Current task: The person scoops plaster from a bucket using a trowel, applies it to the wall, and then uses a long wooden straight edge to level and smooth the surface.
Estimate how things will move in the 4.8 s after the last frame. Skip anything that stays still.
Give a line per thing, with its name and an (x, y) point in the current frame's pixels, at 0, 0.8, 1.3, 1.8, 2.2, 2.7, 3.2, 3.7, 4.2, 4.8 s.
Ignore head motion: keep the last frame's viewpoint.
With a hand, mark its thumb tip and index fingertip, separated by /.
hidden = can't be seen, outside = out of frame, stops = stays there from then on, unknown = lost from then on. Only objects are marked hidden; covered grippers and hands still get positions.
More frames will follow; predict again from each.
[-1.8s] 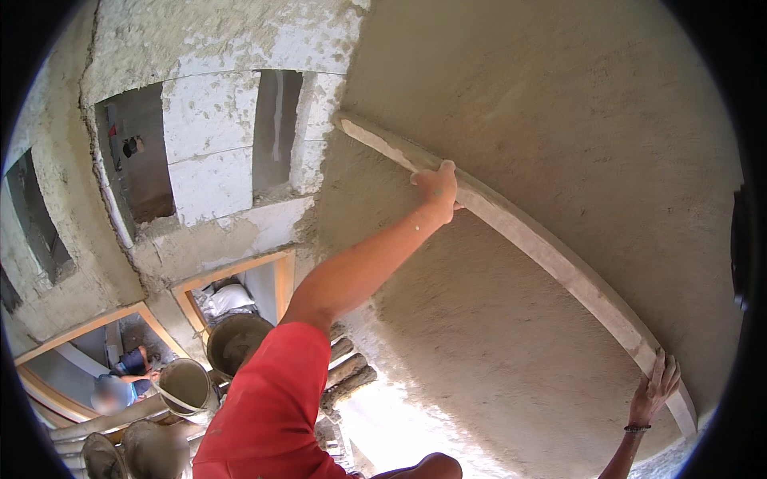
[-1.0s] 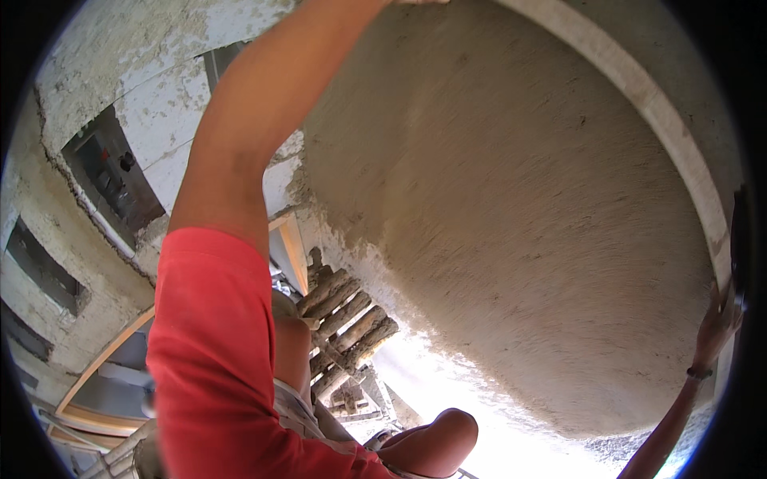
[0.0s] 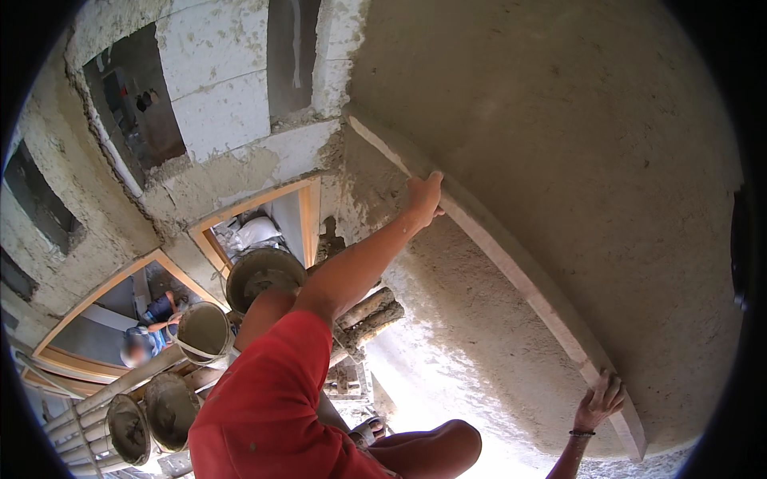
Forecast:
long wooden straight edge: (518, 269) (468, 319) (462, 319) (485, 291) (529, 246) (610, 201) (697, 149) (614, 225) (507, 289) (489, 316)
left hand: (439, 173)/(438, 187) (411, 246)/(405, 245) (409, 258)/(410, 259) (428, 212)/(430, 215) (454, 146)/(452, 159) (515, 67)/(502, 81) outside (559, 106)/(534, 109) (474, 226)/(460, 226) (425, 242)/(421, 247)
right hand: (595, 386)/(609, 369) (539, 406)/(544, 389) (537, 410)/(545, 391) (563, 404)/(576, 387) (612, 383)/(624, 370) (667, 374)/(683, 355) unknown

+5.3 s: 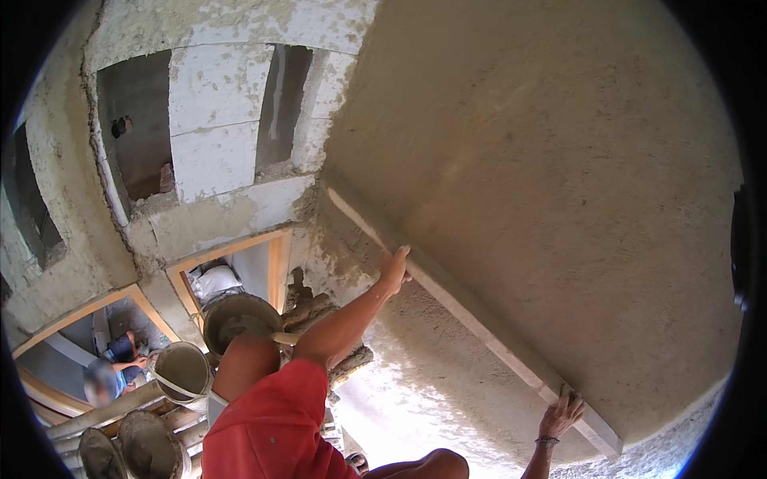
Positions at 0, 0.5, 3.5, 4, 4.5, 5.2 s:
long wooden straight edge: (473, 317) (533, 254) hidden hidden hidden hidden
left hand: (409, 248)/(406, 250) (463, 151)/(455, 162) (407, 392)/(398, 397) (406, 393)/(399, 397) (402, 394)/(395, 397) (405, 387)/(401, 390)
right hand: (562, 405)/(569, 387) (589, 385)/(607, 365) unknown

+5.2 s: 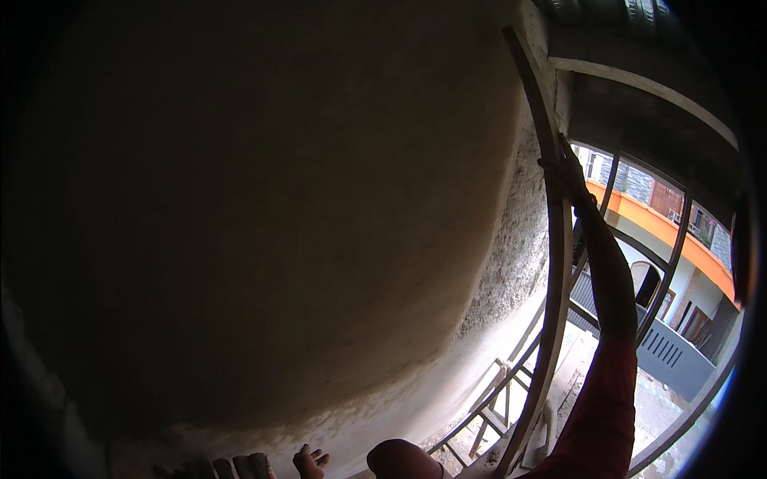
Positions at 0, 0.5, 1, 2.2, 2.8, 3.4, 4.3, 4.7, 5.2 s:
left hand: (301, 445)/(303, 448) (305, 432)/(307, 437) (163, 366)/(142, 360) outside outside outside stops

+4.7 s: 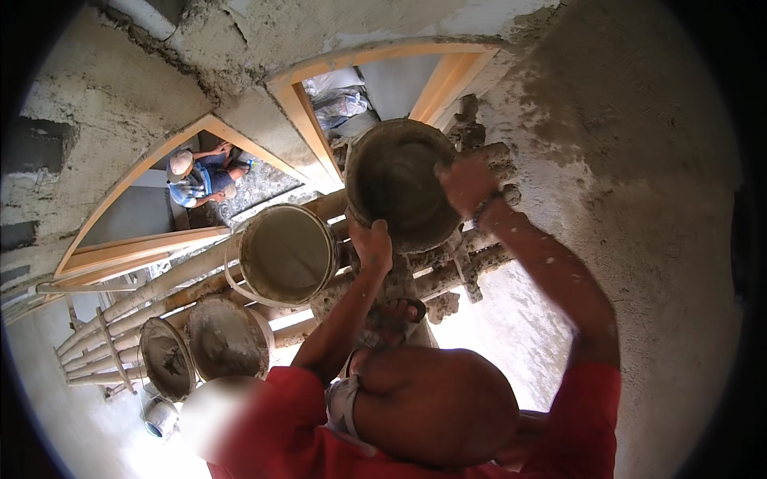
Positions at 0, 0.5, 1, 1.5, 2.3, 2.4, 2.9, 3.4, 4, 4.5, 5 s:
wooden-handled trowel: (434, 171) (432, 197) (427, 201) (440, 159) (438, 158) (437, 161) (428, 180) (413, 213) (421, 206) (435, 143) (418, 197)
left hand: (381, 222)/(365, 196) (380, 223)/(363, 197) (376, 222)/(356, 195) (373, 222)/(347, 197) (374, 214)/(350, 195) (380, 210)/(353, 194) (370, 213)/(350, 198) (380, 218)/(364, 192) (379, 215)/(365, 192) (376, 215)/(364, 191) (374, 218)/(350, 200)
right hand: (447, 182)/(446, 177) (440, 203)/(436, 196) (440, 221)/(433, 209) (446, 175)/(449, 175) (447, 176)/(450, 175) (441, 193)/(445, 192) (436, 193)/(443, 196) (442, 228)/(437, 219) (452, 221)/(448, 216) (466, 162)/(464, 161) (457, 223)/(448, 213)

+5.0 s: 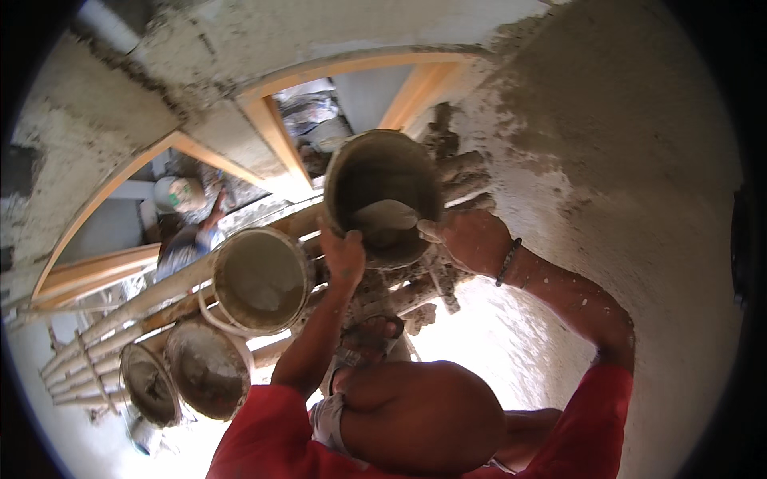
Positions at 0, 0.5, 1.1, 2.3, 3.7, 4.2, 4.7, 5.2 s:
plaster-coated black bucket: (383, 199) (386, 197) (388, 198) (397, 202) (393, 199) (391, 200) (401, 206) (395, 208)
wooden-handled trowel: (403, 220) (416, 180) (432, 166) (449, 203) (456, 204) (663, 200) (455, 202) (423, 232)
left hand: (353, 233)/(328, 215) (355, 232)/(337, 207) (357, 231)/(343, 204) (372, 237)/(355, 207) (363, 232)/(342, 205) (360, 234)/(339, 207) (374, 245)/(353, 213) (370, 244)/(350, 213)
right hand: (440, 240)/(430, 230) (433, 200)/(429, 188) (465, 192)/(465, 185) (474, 219)/(472, 213) (495, 245)/(505, 223) (647, 214)/(642, 206) (484, 232)/(476, 214) (452, 257)/(453, 242)

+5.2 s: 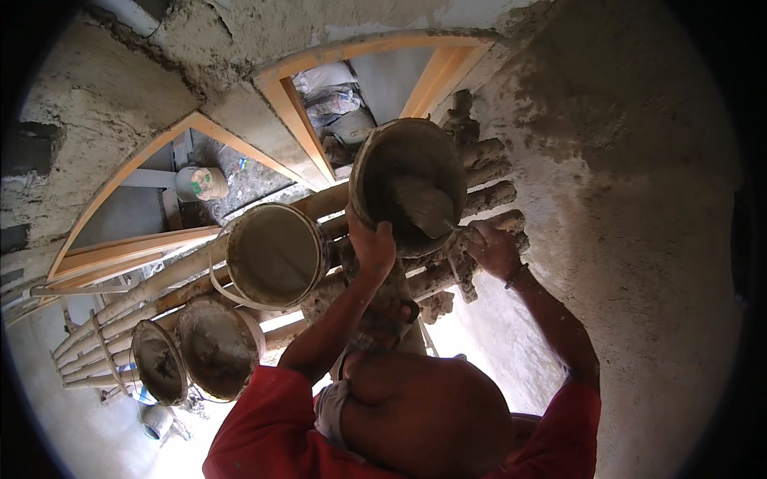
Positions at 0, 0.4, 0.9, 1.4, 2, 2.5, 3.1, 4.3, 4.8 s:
wooden-handled trowel: (436, 214) (439, 199) (515, 129) (666, 124) (439, 210) (439, 192) (601, 49) (442, 216) (435, 205)
left hand: (381, 224)/(362, 193) (380, 221)/(353, 195) (372, 220)/(348, 195) (392, 218)/(370, 190) (387, 225)/(365, 195) (386, 223)/(363, 198) (368, 218)/(343, 194) (389, 228)/(370, 199) (384, 226)/(361, 199)
right hand: (466, 241)/(467, 226) (476, 233)/(478, 211) (618, 193)/(605, 139) (665, 151)/(664, 123) (459, 219)/(455, 211) (468, 226)/(469, 203) (691, 148)/(664, 72) (454, 229)/(455, 222) (459, 240)/(465, 221)

